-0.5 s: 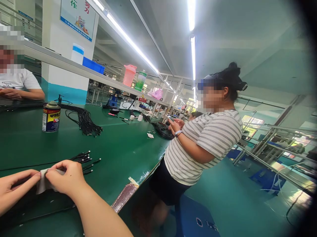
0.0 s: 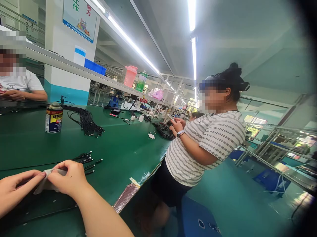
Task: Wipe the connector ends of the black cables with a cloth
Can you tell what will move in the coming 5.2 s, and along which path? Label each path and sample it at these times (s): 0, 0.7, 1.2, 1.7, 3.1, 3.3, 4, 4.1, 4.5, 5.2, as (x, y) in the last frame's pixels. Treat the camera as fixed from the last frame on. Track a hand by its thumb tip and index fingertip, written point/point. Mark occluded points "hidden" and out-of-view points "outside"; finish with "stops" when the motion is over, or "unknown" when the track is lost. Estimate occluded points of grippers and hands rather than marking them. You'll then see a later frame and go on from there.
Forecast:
small white cloth: (45, 182) (51, 176) (51, 181) (53, 180) (55, 177) (55, 177) (55, 178) (54, 179) stops
right hand: (52, 175)/(53, 172) (53, 169)/(54, 169) (56, 168)/(56, 173) (55, 170)/(55, 171) (57, 169)/(57, 171) (57, 168)/(57, 171) (57, 169)/(57, 171) (57, 169)/(56, 171) (53, 167)/(52, 170) (51, 167)/(52, 170)

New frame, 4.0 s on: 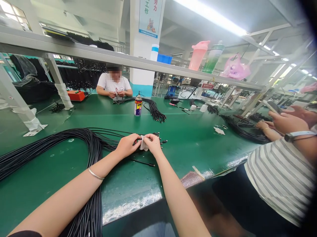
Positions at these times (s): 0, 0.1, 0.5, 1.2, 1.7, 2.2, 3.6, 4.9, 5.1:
left hand: (141, 142)/(141, 141) (140, 141)/(141, 140) (140, 137)/(138, 144) (142, 137)/(140, 145) (142, 137)/(138, 144) (143, 138)/(138, 145) (143, 141)/(140, 144) (94, 190)/(103, 198) (101, 190)/(109, 199)
right hand: (144, 139)/(144, 140) (144, 138)/(143, 140) (143, 137)/(142, 138) (142, 136)/(142, 138) (143, 135)/(141, 138) (142, 136)/(141, 140) (141, 136)/(140, 138) (147, 133)/(145, 136) (147, 131)/(143, 137)

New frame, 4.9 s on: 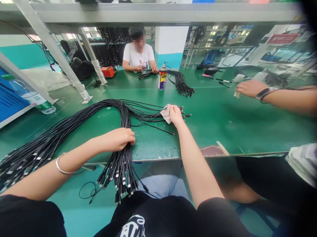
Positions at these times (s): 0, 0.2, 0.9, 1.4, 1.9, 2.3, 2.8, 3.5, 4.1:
small white cloth: (166, 113) (166, 111) (174, 109) (193, 107) (192, 107) (180, 103) (172, 107) (165, 112) (165, 115)
black cable with connectors: hidden hidden hidden hidden (119, 136) (111, 112) (139, 115) (138, 112) (139, 112)
left hand: (126, 140)/(132, 146) (130, 141)/(136, 148) (131, 141)/(131, 149) (124, 147)/(131, 152) (126, 144)/(120, 136) (91, 73)/(98, 101) (167, 108)/(166, 114) (161, 110)/(160, 114) (160, 112)/(161, 111)
right hand: (169, 104)/(167, 108) (169, 102)/(165, 108) (173, 102)/(175, 107) (201, 106)/(196, 104) (201, 104)/(197, 100) (186, 98)/(180, 96) (174, 100)/(170, 101) (166, 104)/(164, 107) (165, 105)/(165, 112)

